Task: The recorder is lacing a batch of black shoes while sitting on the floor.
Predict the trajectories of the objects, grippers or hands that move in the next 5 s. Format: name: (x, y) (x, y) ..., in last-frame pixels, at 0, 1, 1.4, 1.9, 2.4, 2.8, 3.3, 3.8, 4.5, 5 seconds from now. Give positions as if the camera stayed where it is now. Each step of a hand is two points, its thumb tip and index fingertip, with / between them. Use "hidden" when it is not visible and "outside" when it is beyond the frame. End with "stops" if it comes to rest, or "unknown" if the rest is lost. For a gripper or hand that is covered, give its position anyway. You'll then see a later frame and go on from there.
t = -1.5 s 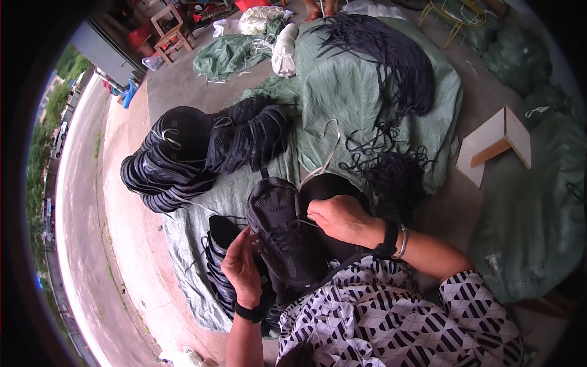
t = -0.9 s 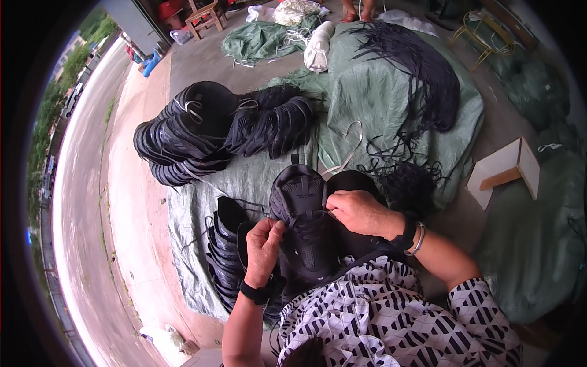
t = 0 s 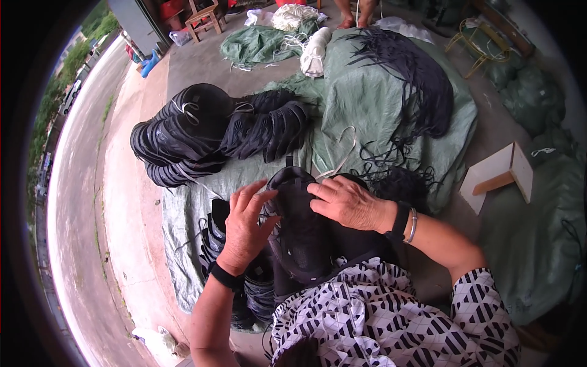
black shoe upper: (299, 225) (298, 226) (298, 227) (291, 231) (293, 237) (296, 232) (288, 234) (294, 231) (294, 231) (298, 222)
black shoelace: (295, 223) (322, 189) (318, 169) (322, 209) (287, 223) (317, 200) (359, 164) (417, 173) (304, 212) (291, 217)
left hand: (271, 215)/(268, 199) (309, 222)/(312, 209) (323, 224)/(312, 220) (272, 222)/(274, 210) (274, 224)/(270, 215) (302, 225)/(292, 214) (279, 228)/(270, 223) (318, 204)/(327, 202) (146, 228)/(150, 226) (185, 215)/(194, 215)
right hand: (324, 206)/(321, 203) (328, 142)/(325, 150) (340, 112)/(338, 126) (434, 105)/(432, 109) (291, 215)/(287, 209) (320, 170)/(324, 176) (475, 78)/(478, 79) unknown

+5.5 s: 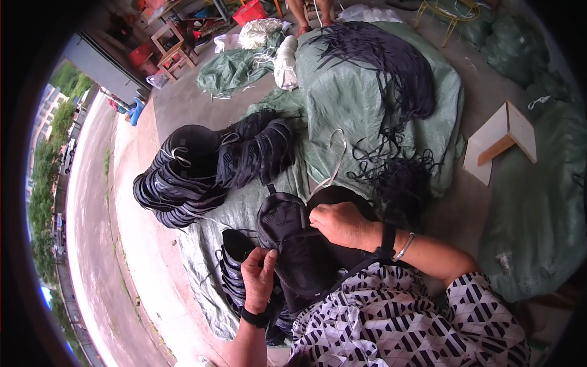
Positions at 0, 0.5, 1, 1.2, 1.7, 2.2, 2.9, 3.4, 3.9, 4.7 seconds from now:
black shoe upper: (295, 244) (295, 246) (293, 246) (296, 245) (295, 244) (291, 244) (287, 246) (285, 246) (283, 246) (294, 244)
black shoelace: (293, 236) (293, 238) (291, 238) (294, 237) (293, 237) (289, 240) (287, 247) (285, 247) (285, 246) (292, 242)
left hand: (272, 251)/(273, 257) (265, 244)/(272, 251) (263, 241)/(271, 249) (264, 240)/(272, 249) (264, 242)/(272, 252) (256, 244)/(265, 254) (251, 248)/(254, 253) (247, 250)/(249, 251) (245, 250)/(247, 247) (267, 243)/(275, 251)
right hand: (314, 224)/(319, 222) (315, 222)/(322, 220) (316, 224)/(320, 225) (314, 220)/(318, 219) (312, 220)/(319, 220) (309, 221)/(312, 222) (304, 230)/(311, 230) (301, 229)/(310, 229) (304, 224)/(310, 226) (315, 221)/(317, 225)

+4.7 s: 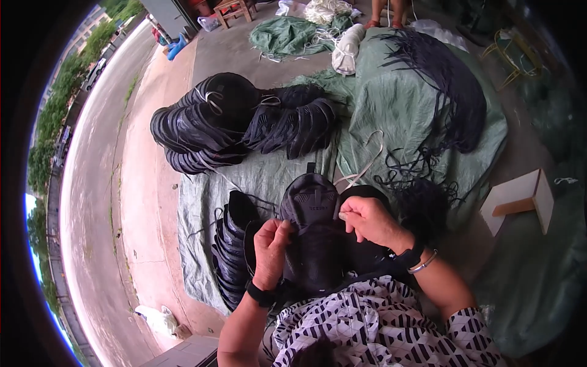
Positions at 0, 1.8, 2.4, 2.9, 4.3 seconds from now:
black shoe upper: (313, 231) (306, 241) (318, 233) stops
black shoelace: (312, 228) (301, 218) (354, 230) (317, 214) (308, 228)
left hand: (286, 222)/(290, 233) (295, 197)/(301, 206) (333, 228)/(339, 219) (223, 208)/(234, 204) (219, 218)/(233, 223)
right hand: (343, 215)/(343, 219) (302, 217)/(300, 210) (444, 228)/(401, 247) (409, 166)/(401, 173) (340, 245)/(340, 241)

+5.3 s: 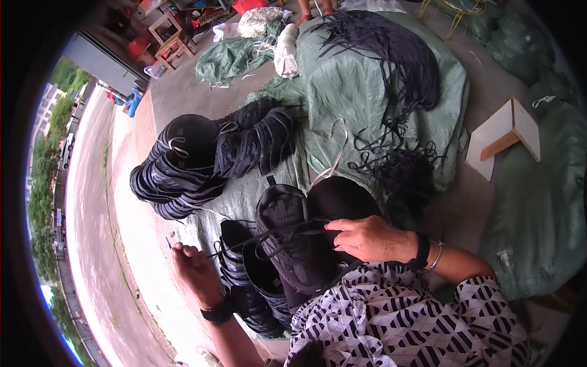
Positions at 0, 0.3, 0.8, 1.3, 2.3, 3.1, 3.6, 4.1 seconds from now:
black shoelace: (284, 231) (286, 230) (291, 228) (293, 228) (289, 232) (294, 231) (297, 225) (283, 237)
left hand: (171, 250)/(178, 248) (160, 257)/(165, 254) (174, 258)/(179, 249) (184, 254)/(186, 245) (257, 235)/(264, 245) (267, 227)/(271, 237) stops
right hand: (342, 249)/(345, 246) (336, 243)/(338, 239) (358, 189)/(355, 192) (355, 184)/(360, 183) (313, 214)/(314, 210) (313, 207)/(316, 205) (295, 172)/(295, 166) (281, 222)/(277, 219)

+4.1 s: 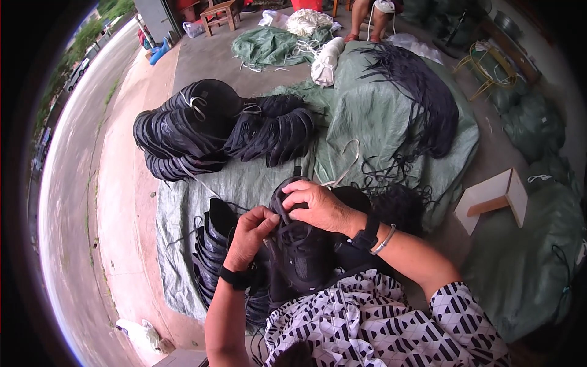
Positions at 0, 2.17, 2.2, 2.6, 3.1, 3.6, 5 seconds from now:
black shoe upper: (302, 239) (237, 235) (237, 235) (232, 229) (251, 240) (261, 239) (238, 261)
black shoelace: (290, 229) (209, 227) (209, 227) (206, 222) (232, 238) (241, 238) hidden
black shoe upper: hidden (291, 248) (292, 248) (287, 244) (298, 230) (334, 187) (298, 214)
left hand: (277, 217)/(275, 225) (235, 205)/(247, 203) (234, 206)/(245, 203) (220, 212)/(236, 201) (212, 228)/(228, 217) (218, 216)/(231, 206) (259, 198)/(266, 194)
right hand: (292, 214)/(290, 210) (317, 211)/(307, 208) (316, 210)/(307, 207) (292, 200)/(295, 192) (292, 197)/(296, 192) (354, 140)/(354, 138) (311, 165)/(315, 166)

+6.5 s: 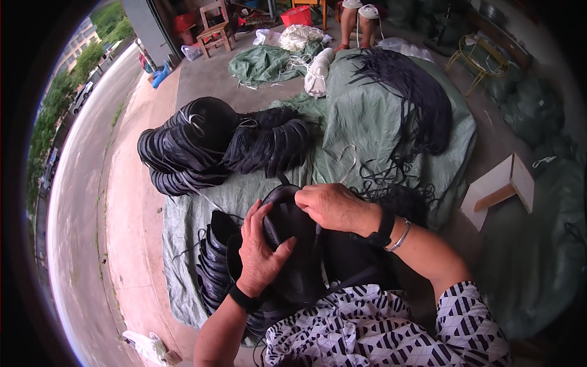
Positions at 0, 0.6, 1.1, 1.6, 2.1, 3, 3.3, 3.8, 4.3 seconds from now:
black shoe upper: (292, 243) (295, 233) (291, 233) (291, 233) (291, 233) (297, 235) (299, 237) (296, 239) (299, 233)
black shoelace: hidden hidden (338, 291) (377, 222) (316, 283) (323, 235) (321, 244) (320, 236) (311, 253)
left hand: (292, 243)/(269, 206) (296, 269)/(260, 235) (330, 305)/(332, 292) (260, 273)/(260, 281) (316, 292)/(312, 290) (303, 258)/(283, 252) (302, 260)/(281, 254) (293, 252)/(278, 251) (300, 257)/(279, 248)
right hand: (305, 212)/(306, 206) (335, 284)/(335, 273) (348, 292)/(358, 289) (456, 172)/(464, 182) (320, 292)/(301, 273) (310, 207)/(312, 208) (310, 212)/(314, 210) (316, 205)/(313, 208) (320, 250)/(321, 247)

